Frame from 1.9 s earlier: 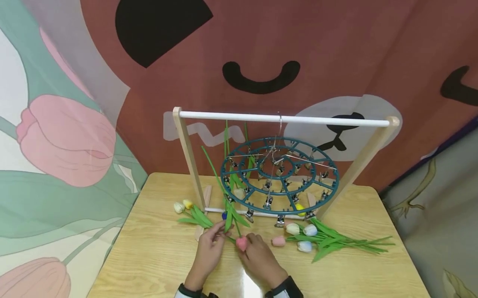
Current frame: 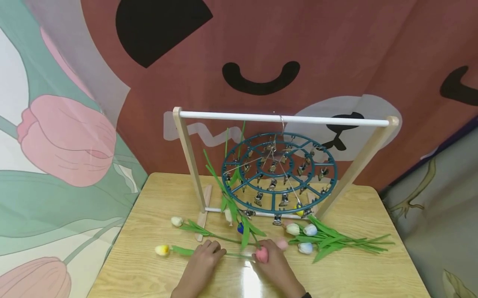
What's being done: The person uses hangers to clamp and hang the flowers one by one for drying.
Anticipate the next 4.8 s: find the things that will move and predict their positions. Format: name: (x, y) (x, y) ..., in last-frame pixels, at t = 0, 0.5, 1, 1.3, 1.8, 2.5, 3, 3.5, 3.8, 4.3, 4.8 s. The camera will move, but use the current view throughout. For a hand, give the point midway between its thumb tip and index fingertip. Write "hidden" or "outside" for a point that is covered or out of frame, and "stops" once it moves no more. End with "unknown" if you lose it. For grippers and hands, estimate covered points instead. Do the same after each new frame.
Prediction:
yellow tulip: (198, 253) (211, 263) (227, 252) (232, 248) (240, 236) (242, 230) (249, 220) stops
left hand: (224, 256) (232, 264) (223, 240) (222, 234) (247, 241) (249, 235) (254, 232) (257, 231) stops
right hand: (256, 251) (247, 276) (239, 273) (245, 268) (248, 260) (280, 223) (274, 222) (270, 221) (270, 222) (267, 219) (266, 220)

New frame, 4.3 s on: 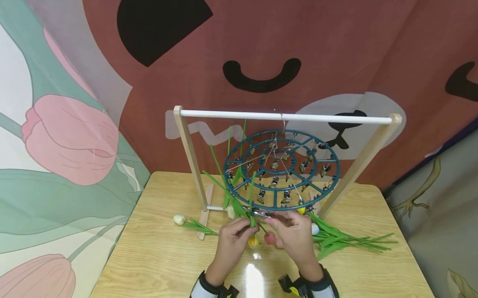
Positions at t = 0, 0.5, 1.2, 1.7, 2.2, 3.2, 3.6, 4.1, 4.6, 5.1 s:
yellow tulip: (252, 215) (255, 215) (244, 208) (258, 213) stops
cream white tulip: (205, 229) (205, 229) (205, 229) (207, 230) (215, 235) (235, 250) (245, 247) (244, 240) (248, 235) (254, 230)
left hand: (261, 228) (261, 228) (255, 229) (241, 240) (247, 250) (257, 245) (243, 231) (241, 228) (262, 244) (263, 238)
right hand: (268, 217) (268, 217) (269, 237) (260, 244) (264, 248) (267, 259) (259, 263) (263, 260) (264, 253) (308, 227)

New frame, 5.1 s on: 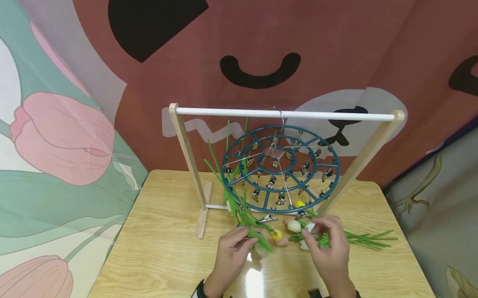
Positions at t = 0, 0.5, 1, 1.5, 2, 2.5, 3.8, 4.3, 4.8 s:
cream white tulip: (252, 232) (265, 229) (266, 227) (264, 227) (265, 226) (258, 229) (222, 212) (216, 206) (219, 209)
left hand: (262, 237) (272, 240) (274, 237) (274, 236) (276, 238) (268, 237) (230, 216) (222, 209) (225, 212)
right hand: (308, 226) (297, 217) (292, 222) (287, 224) (284, 225) (290, 223) (340, 231) (364, 227) (327, 235)

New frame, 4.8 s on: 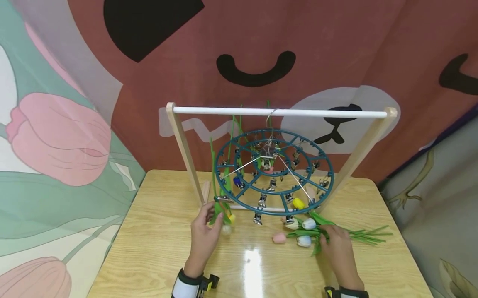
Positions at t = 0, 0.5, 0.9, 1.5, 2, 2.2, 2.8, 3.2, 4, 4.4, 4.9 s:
cream white tulip: (217, 208) (220, 210) (222, 212) (226, 215) (232, 212) stops
light blue tulip: (335, 232) (334, 231) (332, 230) (326, 223) (307, 234) (296, 239) (287, 246) (274, 247) (273, 248) (270, 251) (258, 241)
left hand: (223, 210) (229, 213) (231, 215) (234, 217) (252, 236) (274, 248) (265, 250) (254, 251) (269, 250) (270, 254) (264, 247)
right hand: (324, 232) (316, 225) (314, 225) (306, 222) (288, 235) (278, 240) (273, 246) (293, 247) (287, 247) (279, 260) (269, 251)

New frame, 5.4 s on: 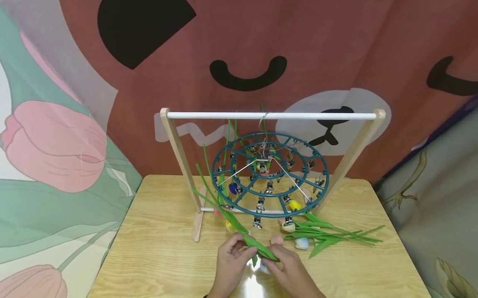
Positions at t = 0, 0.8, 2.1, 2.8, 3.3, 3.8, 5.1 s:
light blue tulip: (245, 238) (241, 235) (240, 223) (241, 224) (232, 221) (222, 218) (216, 214)
left hand: (257, 246) (251, 240) (250, 230) (252, 230) (242, 228) (229, 224) (222, 218)
right hand: (263, 260) (284, 234) (256, 223) (255, 223) (270, 245) (302, 238) (312, 232)

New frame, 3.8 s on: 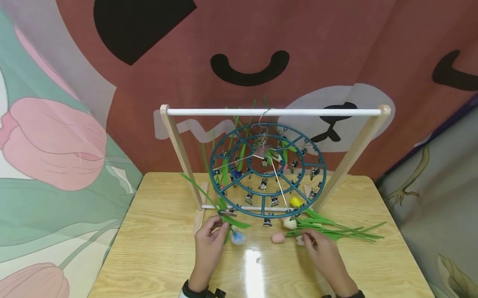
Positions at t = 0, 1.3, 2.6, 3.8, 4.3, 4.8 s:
light blue tulip: (223, 216) (218, 212) (244, 219) stops
pale pink tulip: (305, 233) (306, 230) (273, 246) (264, 244) (257, 238) (245, 238)
left hand: (230, 222) (223, 216) (270, 251) (269, 251) (264, 244) (259, 243)
right hand: (304, 235) (313, 229) (275, 247) (264, 257) (267, 255) (272, 253)

